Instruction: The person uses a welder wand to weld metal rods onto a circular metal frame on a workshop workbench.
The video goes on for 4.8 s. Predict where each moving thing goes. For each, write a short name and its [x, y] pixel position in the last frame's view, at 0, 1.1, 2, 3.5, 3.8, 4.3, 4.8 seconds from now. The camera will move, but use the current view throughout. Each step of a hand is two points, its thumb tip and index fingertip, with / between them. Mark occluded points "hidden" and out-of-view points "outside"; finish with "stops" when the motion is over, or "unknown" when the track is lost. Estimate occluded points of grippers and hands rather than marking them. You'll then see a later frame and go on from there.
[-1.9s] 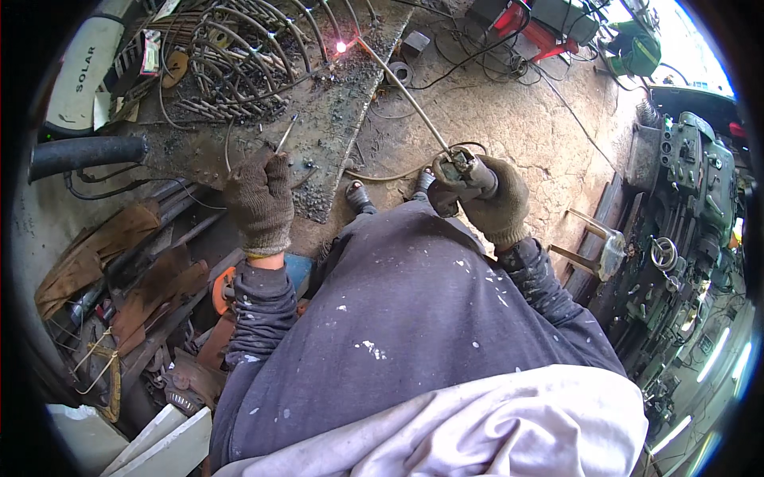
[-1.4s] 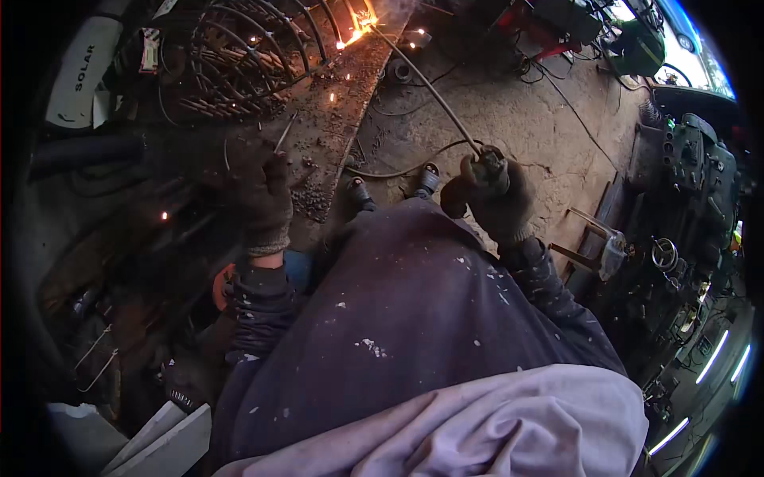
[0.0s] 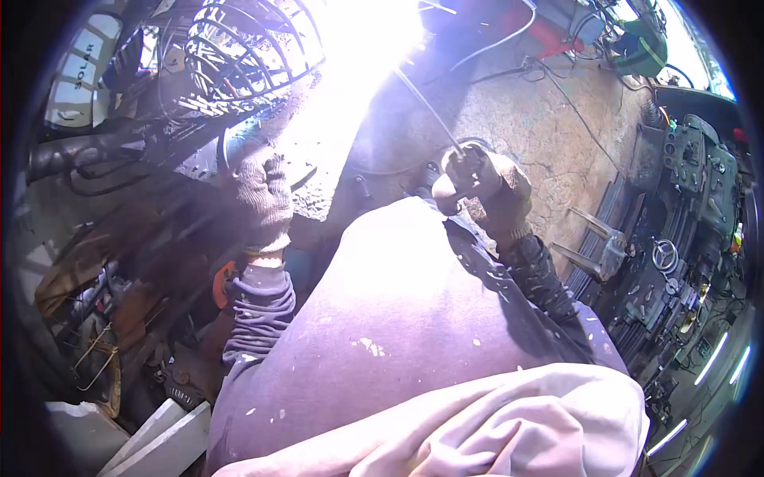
welder wand (electrode holder with rod): [467, 171] [473, 170] [487, 164] hidden [466, 164] [500, 158] [515, 126]
left hand: [278, 158]/[269, 146] [279, 150]/[270, 145] [276, 154]/[270, 150] [275, 157]/[270, 154] [271, 156]/[268, 146] [281, 152]/[276, 155] [285, 159]/[273, 162]
right hand: [455, 186]/[469, 153] [460, 179]/[476, 158] [463, 184]/[472, 165] [454, 183]/[465, 152] [455, 183]/[463, 147] [466, 177]/[482, 158] [496, 164]/[501, 136]

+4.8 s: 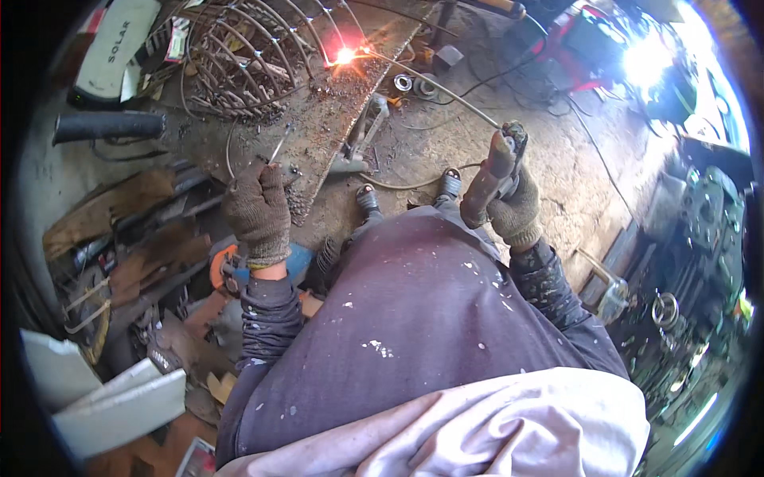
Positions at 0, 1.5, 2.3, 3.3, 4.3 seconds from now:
welder wand (electrode holder with rod): [504, 156] [482, 120] [490, 118] hidden [484, 115]
right hand: [478, 194]/[488, 165] [476, 170]/[474, 142] [478, 169]/[482, 139] [472, 165]/[471, 141] [476, 164]/[479, 141]

